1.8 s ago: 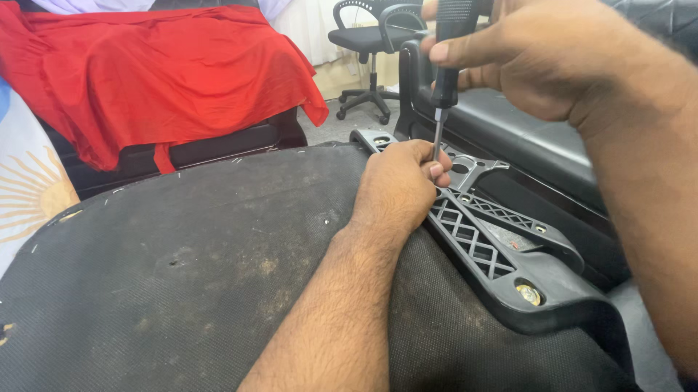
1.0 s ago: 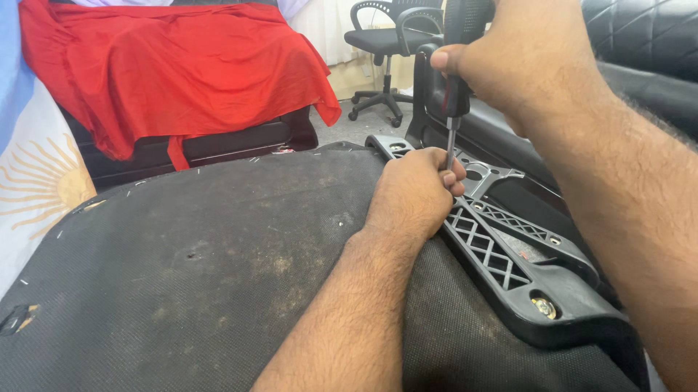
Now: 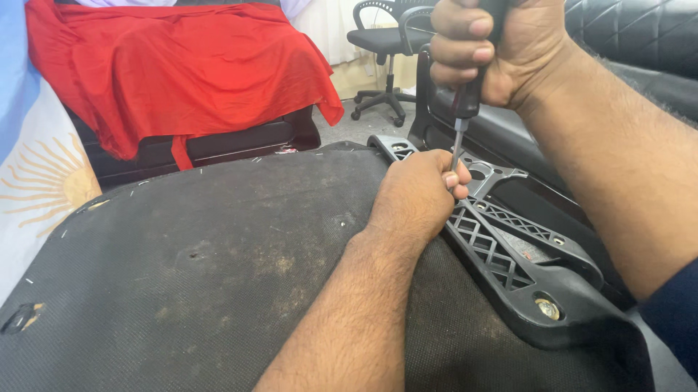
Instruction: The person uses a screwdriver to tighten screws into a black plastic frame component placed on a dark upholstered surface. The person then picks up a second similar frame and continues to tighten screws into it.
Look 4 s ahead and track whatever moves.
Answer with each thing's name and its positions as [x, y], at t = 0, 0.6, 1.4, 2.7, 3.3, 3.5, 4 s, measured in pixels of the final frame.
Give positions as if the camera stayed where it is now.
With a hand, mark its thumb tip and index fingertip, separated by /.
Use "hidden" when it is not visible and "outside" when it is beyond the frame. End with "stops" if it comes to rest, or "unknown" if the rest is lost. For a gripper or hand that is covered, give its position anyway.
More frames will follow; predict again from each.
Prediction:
black-handled screwdriver: [467, 102] [467, 108] [470, 103] [472, 103] [485, 111] [466, 109] [467, 104]
left hand: [449, 175]/[462, 183] [456, 186]/[456, 185] [464, 184]/[459, 184] [456, 180]/[458, 181] [455, 183]/[456, 181] [457, 186]/[456, 178] [450, 181]/[459, 180]
right hand: outside/[495, 11] [459, 1]/[472, 10] outside/[497, 12] outside/[509, 5] outside/[512, 10] outside/[467, 10] unknown

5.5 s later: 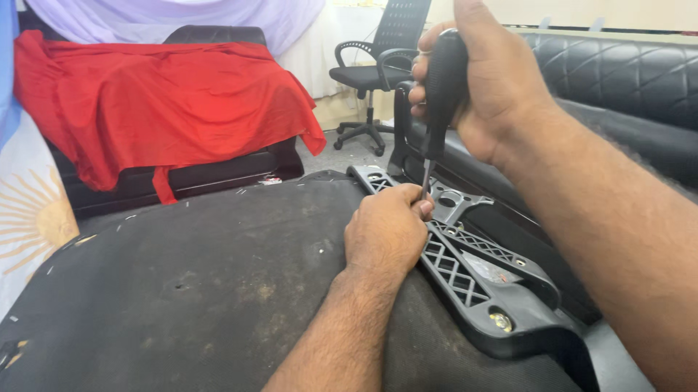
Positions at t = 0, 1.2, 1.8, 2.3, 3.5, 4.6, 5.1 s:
black-handled screwdriver: [434, 142] [645, 182] [669, 204] [614, 165] [337, 125] [329, 125] [343, 130]
silver screw: hidden hidden outside [634, 383] [386, 163] [373, 166] [377, 167]
left hand: [429, 199]/[426, 206] [690, 282]/[685, 288] outside/[694, 314] [650, 259]/[651, 261] [362, 190]/[368, 167] [359, 186]/[366, 168] [367, 192]/[372, 173]
right hand: outside/[432, 45] outside outside [637, 375]/[633, 367] [386, 161]/[381, 153] [381, 166]/[382, 161] [365, 166]/[379, 152]

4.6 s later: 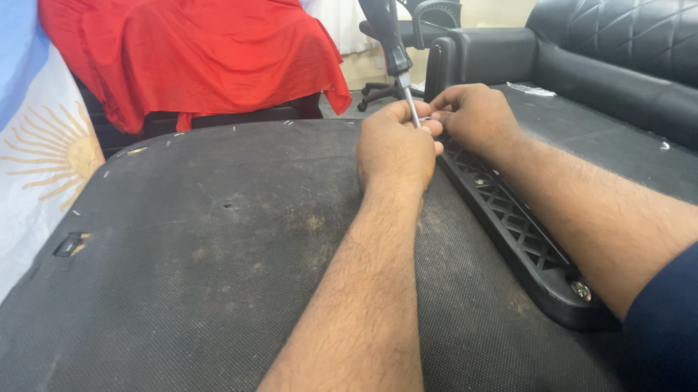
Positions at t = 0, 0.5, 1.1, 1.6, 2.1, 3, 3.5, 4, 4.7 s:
black-handled screwdriver: [397, 60] [411, 67] [402, 22] [443, 30] [436, 24] [449, 27] [450, 28] [453, 27] [457, 27]
left hand: [422, 130]/[430, 112] [430, 137]/[435, 118] [424, 81]/[425, 69] [442, 86]/[449, 71] [439, 81]/[444, 65] [447, 85]/[450, 66] [448, 85]/[452, 66] [453, 88]/[446, 81] [443, 89]/[445, 82]
right hand: [435, 118]/[436, 113] [416, 118]/[431, 104] [439, 117]/[440, 113] [460, 93]/[463, 85] [456, 84]/[449, 80] [465, 57]/[448, 56] [457, 57]/[442, 56] [447, 56]/[439, 62] [444, 63]/[436, 67]

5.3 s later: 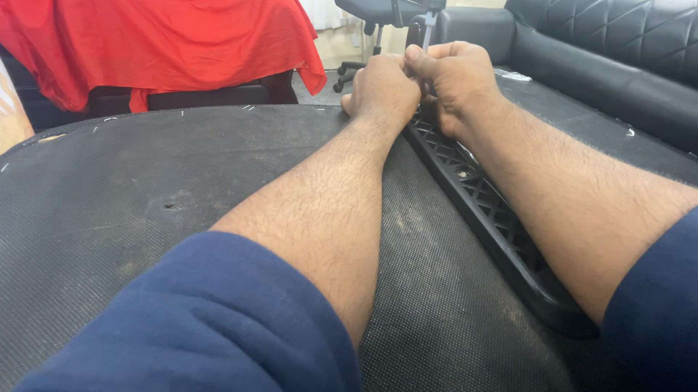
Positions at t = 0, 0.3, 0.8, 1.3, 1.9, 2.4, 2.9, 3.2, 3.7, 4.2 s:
black-handled screwdriver: [434, 7] [436, 7] [437, 10] [433, 13] [424, 8] [429, 1] [422, 5] [424, 8] [426, 16] [412, 6]
left hand: [421, 80]/[417, 82] [418, 80]/[419, 80] [421, 88]/[414, 89] [426, 92]/[411, 86] [420, 90]/[410, 91] [411, 85]/[412, 89] [408, 85]/[420, 104] [412, 93]/[414, 87] [417, 104]/[410, 88] [414, 124]/[395, 90]
right hand: [412, 49]/[415, 62] [421, 48]/[408, 56] [417, 53]/[419, 65] [408, 55]/[418, 68] [416, 57]/[406, 62] [408, 57]/[411, 61] outside outside outside outside

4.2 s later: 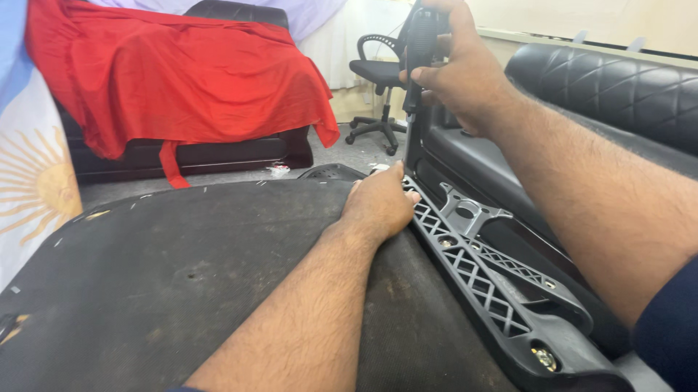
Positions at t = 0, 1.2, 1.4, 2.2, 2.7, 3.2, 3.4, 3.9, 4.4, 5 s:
left hand: [417, 196]/[399, 165] [388, 200]/[398, 167] [387, 202]/[400, 167] stops
right hand: [417, 74]/[431, 11] [411, 83]/[447, 27] [414, 83]/[449, 36] [418, 83]/[430, 54] [416, 87]/[435, 45] [417, 99]/[449, 23] [423, 88]/[443, 8] [416, 92]/[454, 21] [414, 97]/[444, 22] [410, 101]/[441, 25]

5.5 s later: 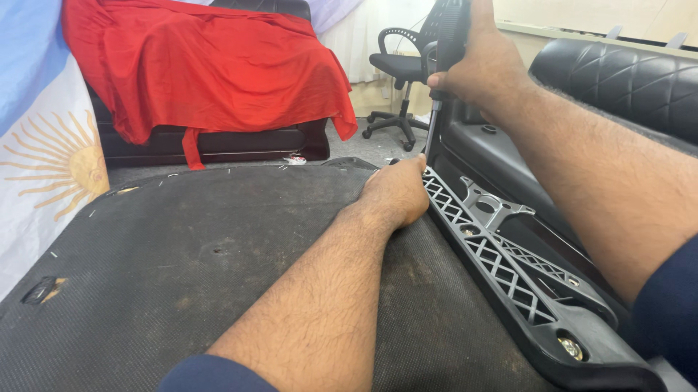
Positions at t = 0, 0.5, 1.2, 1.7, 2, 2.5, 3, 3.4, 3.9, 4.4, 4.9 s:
right hand: [437, 82]/outside [438, 78]/outside [442, 80]/[471, 7] [430, 85]/[468, 28] [427, 87]/[454, 28] [438, 79]/[451, 46] [431, 83]/[470, 30] [440, 80]/[447, 60] [433, 81]/[449, 64] [432, 73]/[431, 51] [432, 89]/[470, 40]

